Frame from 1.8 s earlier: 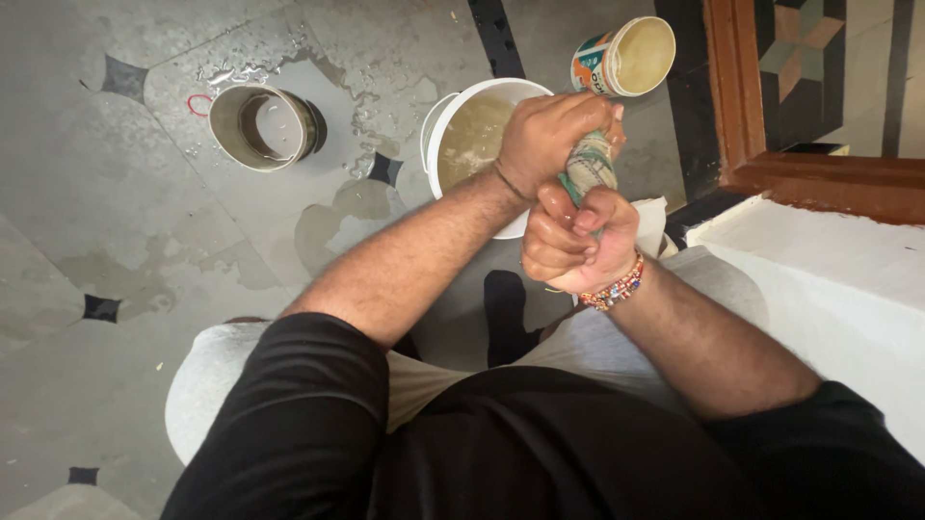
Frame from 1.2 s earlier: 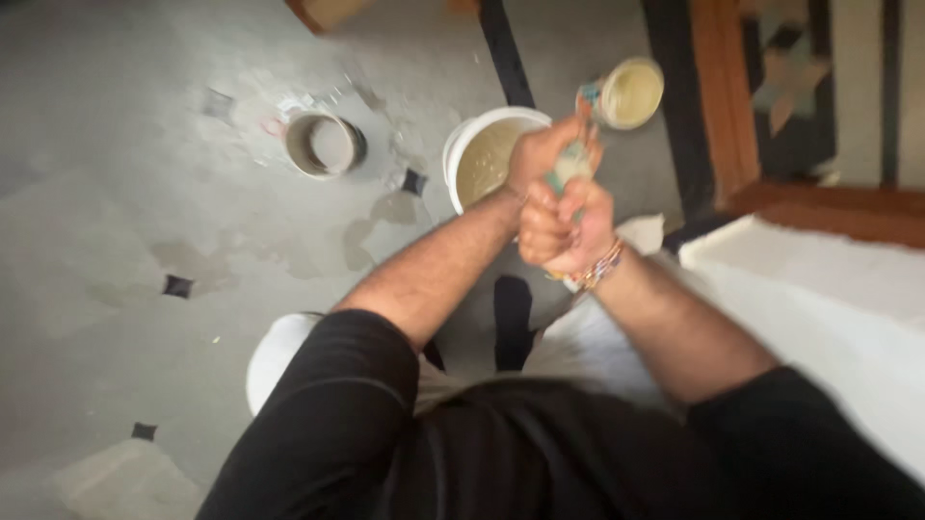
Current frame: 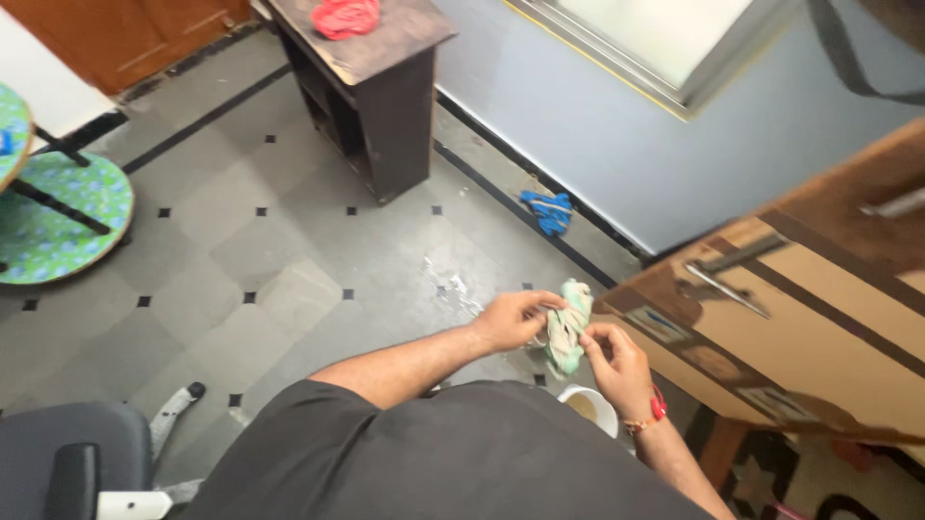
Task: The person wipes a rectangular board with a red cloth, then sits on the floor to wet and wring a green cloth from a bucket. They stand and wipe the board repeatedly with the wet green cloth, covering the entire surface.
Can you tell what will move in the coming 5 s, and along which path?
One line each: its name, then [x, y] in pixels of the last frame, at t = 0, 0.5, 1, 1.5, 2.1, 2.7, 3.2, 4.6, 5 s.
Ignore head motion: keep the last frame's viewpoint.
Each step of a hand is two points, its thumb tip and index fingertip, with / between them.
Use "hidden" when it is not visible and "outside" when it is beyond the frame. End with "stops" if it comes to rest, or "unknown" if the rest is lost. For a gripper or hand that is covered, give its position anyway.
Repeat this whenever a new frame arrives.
green and beige plaid cloth: [568, 326] [306, 155] [222, 92] outside outside outside outside outside outside
red striped cloth: [345, 16] [345, 16] [345, 16] [345, 16] [345, 16] [345, 16] [338, 16] outside outside
left hand: [547, 315]/[564, 300] [225, 143]/[228, 142] [157, 44]/[151, 44] outside outside outside outside outside outside
right hand: [584, 337]/[586, 332] [375, 148]/[372, 153] [295, 55]/[298, 62] outside outside outside outside outside outside

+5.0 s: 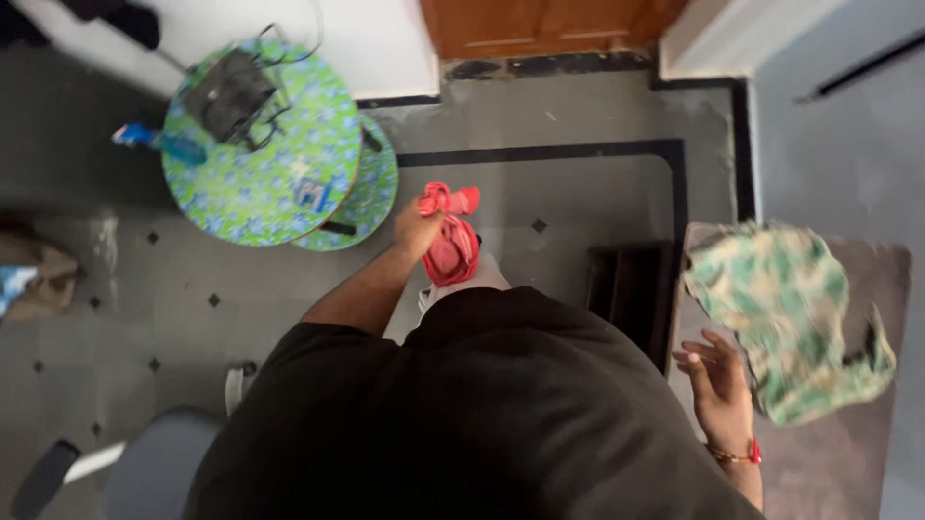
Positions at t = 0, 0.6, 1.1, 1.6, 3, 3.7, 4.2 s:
green and beige plaid cloth: [783, 318] [783, 318] [783, 318] [863, 264] outside outside outside
red striped cloth: [451, 238] [293, 148] hidden hidden hidden hidden hidden
left hand: [444, 208]/[432, 194] [381, 143]/[385, 136] [583, 153]/[581, 148] [779, 204]/[798, 185] [824, 78]/[827, 82] outside outside
right hand: [698, 362]/[711, 338] [607, 279]/[614, 268] [790, 348]/[793, 351] [912, 318]/outside outside outside outside

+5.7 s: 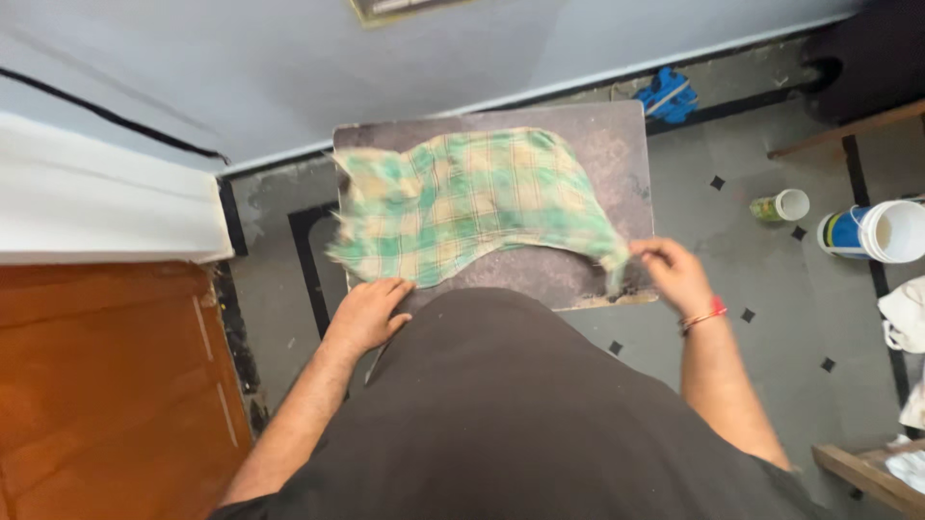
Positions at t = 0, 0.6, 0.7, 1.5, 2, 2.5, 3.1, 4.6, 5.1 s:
green and beige plaid cloth: [474, 199] [485, 182] [502, 166] [477, 217] [485, 216] [474, 204] [493, 210] [421, 211] [427, 207]
left hand: [411, 311]/[409, 278] [358, 225]/[361, 219] [351, 181]/[347, 177] [324, 295]/[337, 282] [313, 256]/[317, 248] [398, 221]/[408, 188] [341, 235]/[340, 229] [349, 245]/[345, 235] [356, 239]/[343, 225]
right hand: [639, 251]/[633, 239] [645, 194]/[646, 191] [676, 147]/[680, 145] [680, 274]/[661, 265] [685, 217]/[671, 206] [494, 215]/[486, 188] [631, 194]/[668, 177] [514, 183]/[528, 182] [499, 196]/[515, 186]

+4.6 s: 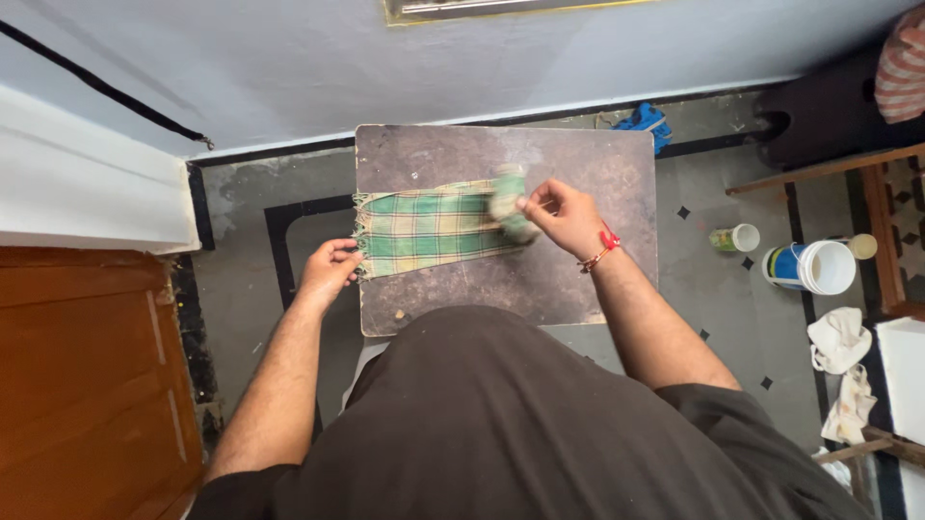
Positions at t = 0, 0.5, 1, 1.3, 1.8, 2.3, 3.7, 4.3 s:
green and beige plaid cloth: [441, 225] [441, 221] [428, 221] [425, 233] [409, 230] [431, 200] [617, 124] [554, 129]
left hand: [360, 255]/[354, 245] [366, 250]/[349, 234] [357, 251]/[347, 239] [398, 278]/[393, 248] [394, 252]/[382, 229] [394, 259]/[388, 231] [417, 276]/[418, 245] [416, 272]/[417, 243]
right hand: [537, 204]/[549, 203] [512, 213]/[527, 205] [482, 208]/[485, 200] [460, 239]/[472, 225] [419, 247]/[423, 229] [461, 217]/[442, 186] [628, 156]/[625, 132] [549, 143]/[556, 110]

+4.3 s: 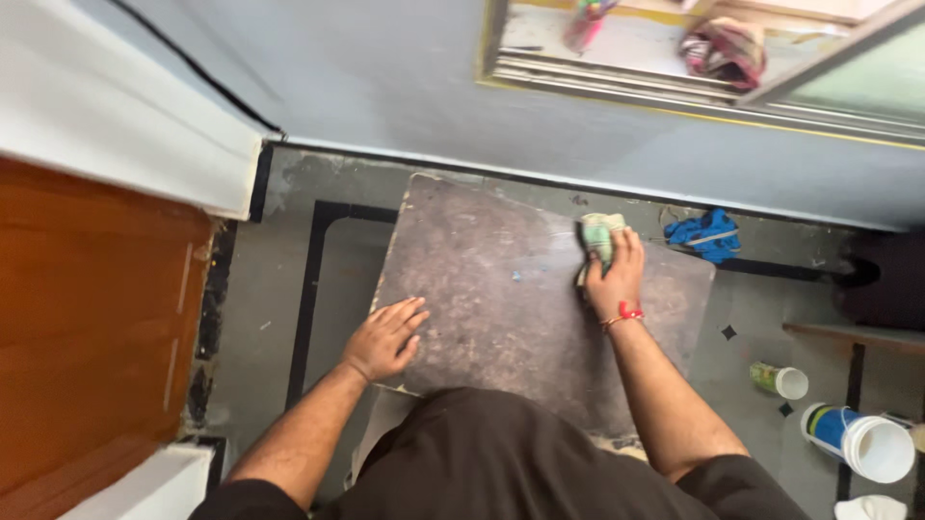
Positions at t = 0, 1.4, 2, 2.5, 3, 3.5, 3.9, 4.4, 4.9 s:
green and beige plaid cloth: [598, 241] [434, 184] [714, 323] [702, 312] [693, 366] [643, 455] [589, 444] [584, 455] [578, 460]
left hand: [416, 337]/[426, 309] [409, 335]/[419, 307] [423, 340]/[434, 312] [421, 345]/[430, 314] [425, 350]/[436, 319] [408, 342]/[419, 313] [406, 341]/[418, 312] [405, 343]/[416, 314] [407, 355]/[413, 327]
right hand: [588, 252]/[605, 224] [438, 181]/[437, 162] [712, 299]/[712, 290] [711, 287]/[703, 280] [698, 343]/[687, 341] [657, 429]/[653, 423] [624, 444]/[613, 432] [617, 451]/[605, 440] [606, 440]/[598, 432]

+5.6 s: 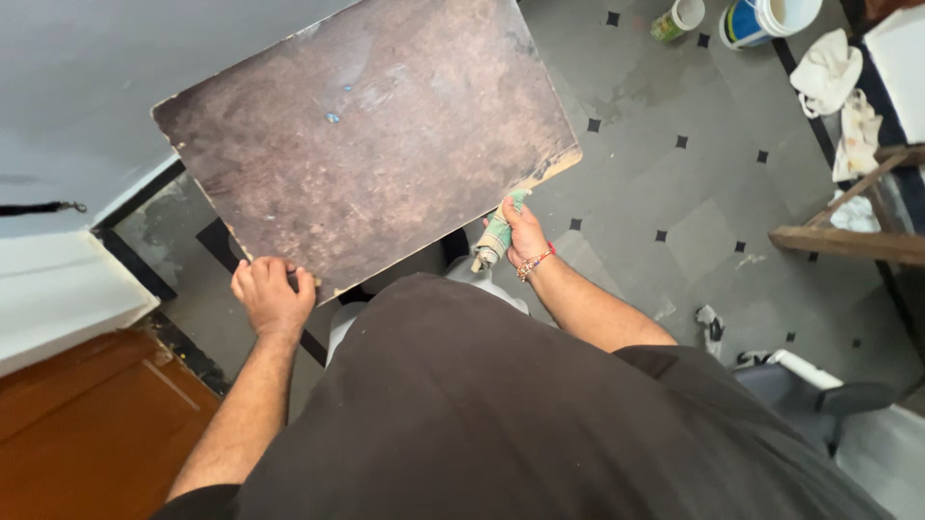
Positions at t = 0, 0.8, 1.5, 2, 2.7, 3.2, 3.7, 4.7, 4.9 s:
green and beige plaid cloth: [496, 233] [436, 308] [432, 265] [401, 323] [361, 378] [345, 383] [350, 353] [364, 319] [390, 310]
left hand: [302, 271]/[289, 267] [179, 423]/[174, 423] [183, 301]/[187, 292] [215, 283]/[221, 278] [214, 249]/[222, 246] [209, 256]/[217, 253] [205, 258]/[213, 254] [210, 252]/[215, 245] [226, 268]/[233, 256]
right hand: [509, 198]/[501, 199] [457, 270]/[419, 276] [460, 237]/[446, 232] [421, 299]/[413, 296] [373, 344]/[370, 344] [351, 362]/[354, 360] [361, 337]/[364, 331] [361, 318]/[376, 302] [391, 308]/[416, 288]

